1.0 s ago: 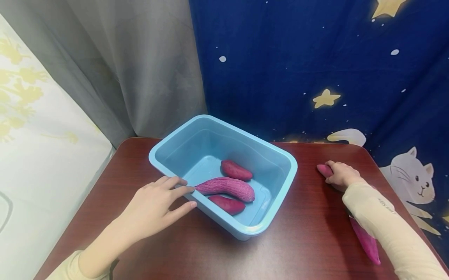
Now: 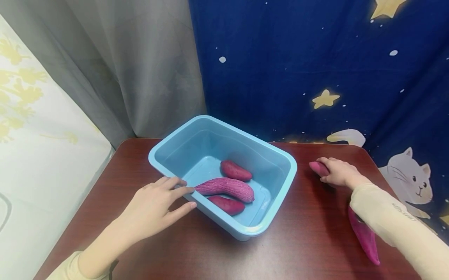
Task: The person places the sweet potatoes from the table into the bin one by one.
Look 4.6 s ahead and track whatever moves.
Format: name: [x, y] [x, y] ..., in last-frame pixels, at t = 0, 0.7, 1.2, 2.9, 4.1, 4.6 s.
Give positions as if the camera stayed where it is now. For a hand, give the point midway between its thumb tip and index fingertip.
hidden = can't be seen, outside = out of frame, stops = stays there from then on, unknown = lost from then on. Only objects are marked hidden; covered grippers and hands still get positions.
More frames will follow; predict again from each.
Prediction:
small reddish-purple sweet potato: [322, 170] [317, 173] [321, 177] [336, 173] [333, 155] hidden
right hand: [315, 170] [311, 174] [315, 179] [331, 174] [328, 156] unknown

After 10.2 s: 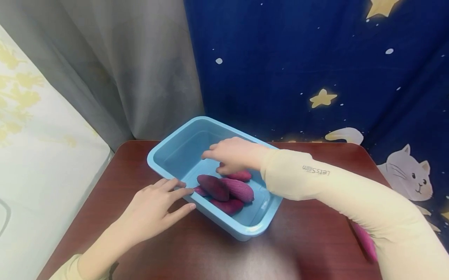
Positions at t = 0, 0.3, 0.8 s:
right hand: [206, 166] [214, 164] [239, 150]

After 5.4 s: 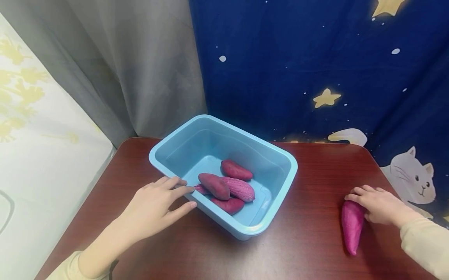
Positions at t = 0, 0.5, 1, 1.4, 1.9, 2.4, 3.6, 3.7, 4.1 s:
long smooth magenta sweet potato: [353, 216] [343, 204] [342, 204] [343, 203] [344, 200] [347, 192] [360, 157] [357, 154] [344, 135]
right hand: [352, 207] [344, 203] [344, 203] [344, 202] [347, 199] [352, 191] [364, 158] [364, 154] [353, 138]

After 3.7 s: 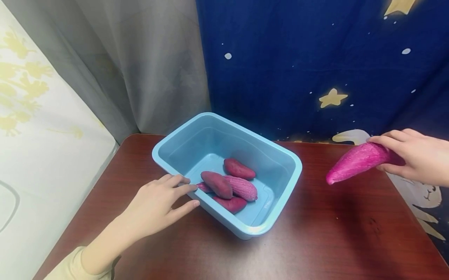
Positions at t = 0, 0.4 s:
long smooth magenta sweet potato: [365, 158] [353, 138]
right hand: [371, 157] [361, 140]

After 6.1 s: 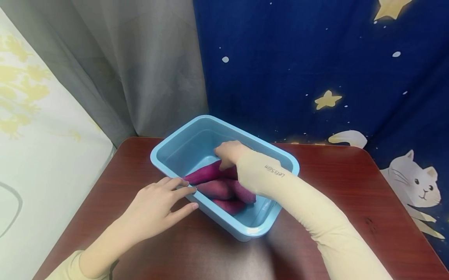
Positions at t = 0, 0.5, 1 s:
right hand: [214, 163] [214, 152] [223, 155]

